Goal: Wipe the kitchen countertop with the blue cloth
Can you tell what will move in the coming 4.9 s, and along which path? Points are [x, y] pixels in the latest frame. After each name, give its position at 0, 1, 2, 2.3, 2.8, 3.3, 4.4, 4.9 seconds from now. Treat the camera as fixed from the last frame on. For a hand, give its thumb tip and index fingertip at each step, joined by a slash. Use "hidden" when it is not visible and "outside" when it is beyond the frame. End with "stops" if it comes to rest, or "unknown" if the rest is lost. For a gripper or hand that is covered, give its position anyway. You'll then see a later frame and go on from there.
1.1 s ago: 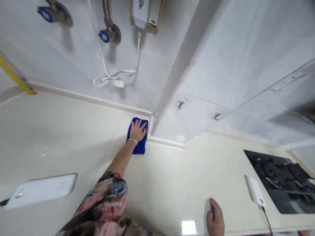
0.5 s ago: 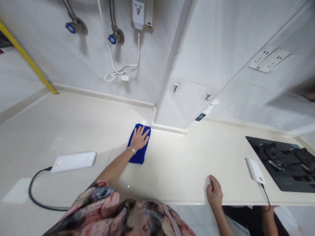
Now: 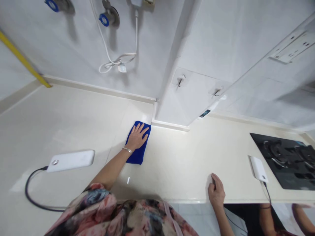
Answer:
blue cloth: [138, 142] [144, 116] [140, 135] [142, 143] [155, 148] [174, 147] [168, 145] [145, 148]
left hand: [146, 135]/[148, 128] [151, 109]/[151, 105] [147, 127]/[146, 120] [150, 134]/[148, 126] [164, 140]/[163, 131] [184, 142]/[183, 133] [177, 141]/[179, 135] [153, 140]/[152, 132]

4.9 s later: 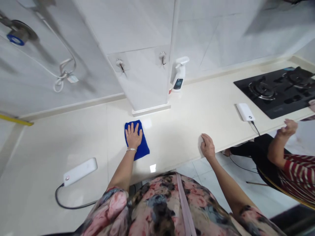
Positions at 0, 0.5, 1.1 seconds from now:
blue cloth: [136, 140] [148, 153] [169, 147]
left hand: [140, 130]/[137, 124] [153, 143]/[149, 135] [181, 146]/[183, 138]

